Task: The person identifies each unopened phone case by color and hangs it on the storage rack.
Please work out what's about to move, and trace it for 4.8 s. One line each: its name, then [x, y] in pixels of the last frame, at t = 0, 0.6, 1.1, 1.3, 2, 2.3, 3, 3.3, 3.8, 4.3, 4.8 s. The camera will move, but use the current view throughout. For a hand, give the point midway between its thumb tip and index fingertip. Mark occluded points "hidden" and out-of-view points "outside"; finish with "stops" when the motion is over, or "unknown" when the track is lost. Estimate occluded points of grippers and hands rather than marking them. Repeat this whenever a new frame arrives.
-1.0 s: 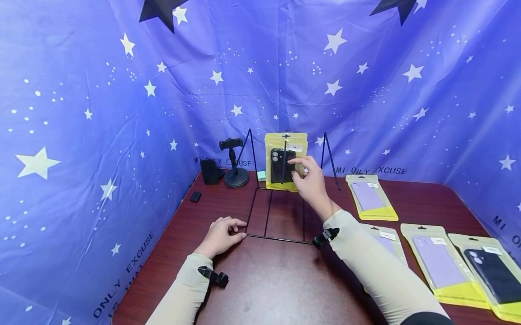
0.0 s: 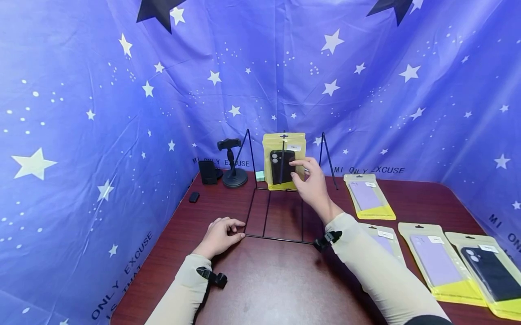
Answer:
right hand: [295, 168] [316, 177] [351, 176] [369, 175] [404, 172] [405, 177] [390, 196] [390, 201] [387, 207] [386, 207] [391, 199]

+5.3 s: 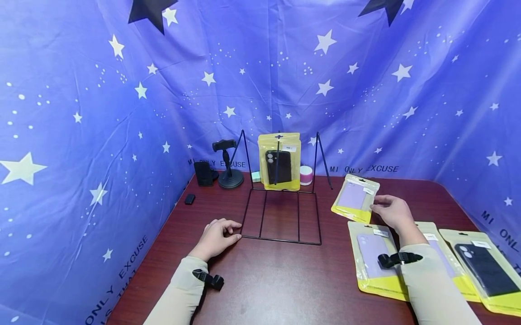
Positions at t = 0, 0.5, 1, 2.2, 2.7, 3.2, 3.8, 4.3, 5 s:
purple phone case in yellow pouch: [356, 198] [356, 198] [355, 197] [358, 198] [362, 194] [373, 185] [390, 169] [398, 166] [405, 177]
right hand: [379, 203] [375, 204] [374, 199] [372, 201] [376, 195] [382, 189] [394, 172] [403, 165] [414, 165]

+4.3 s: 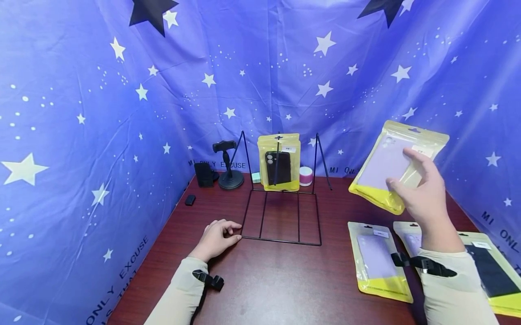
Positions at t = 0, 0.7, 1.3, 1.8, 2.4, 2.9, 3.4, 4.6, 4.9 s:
purple phone case in yellow pouch: [397, 167] [404, 177] [394, 191] [373, 204] [352, 215] [340, 223] [337, 220] [325, 196] [324, 188]
right hand: [402, 165] [413, 166] [404, 174] [382, 190] [363, 203] [351, 208] [346, 204] [338, 181] [337, 173]

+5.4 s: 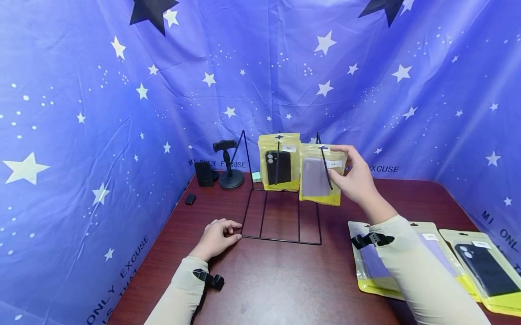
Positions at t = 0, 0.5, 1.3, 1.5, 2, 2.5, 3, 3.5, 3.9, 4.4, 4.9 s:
purple phone case in yellow pouch: [322, 174] [321, 163] stops
right hand: [335, 159] [334, 148] [331, 148] [331, 148] [334, 150] [348, 160] [364, 183] [378, 202] [387, 212] [386, 222] [386, 227]

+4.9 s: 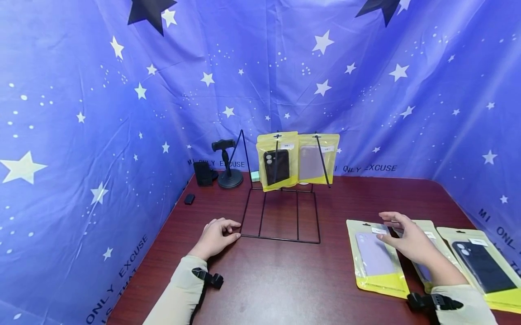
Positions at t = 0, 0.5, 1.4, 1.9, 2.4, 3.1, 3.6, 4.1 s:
right hand: [383, 225] [384, 229] [417, 226] [479, 237] [484, 243] [485, 251] [492, 243] [482, 242]

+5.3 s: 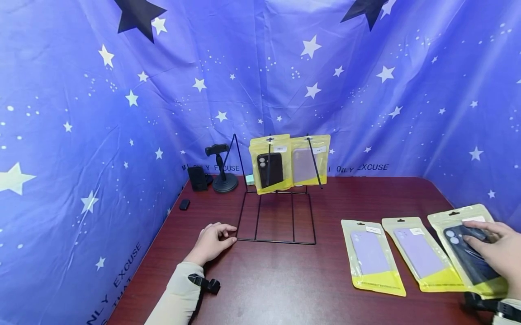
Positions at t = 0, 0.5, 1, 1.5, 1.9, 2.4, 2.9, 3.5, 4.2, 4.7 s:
black phone case in yellow pouch: [471, 250] [477, 247] [477, 233] [456, 208] [430, 192] [401, 187] [384, 182] [364, 192] [327, 211] [304, 222]
right hand: [471, 231] [478, 227] [482, 210] [465, 187] [439, 176] [415, 172] [399, 169] [378, 181] [341, 199] [319, 210]

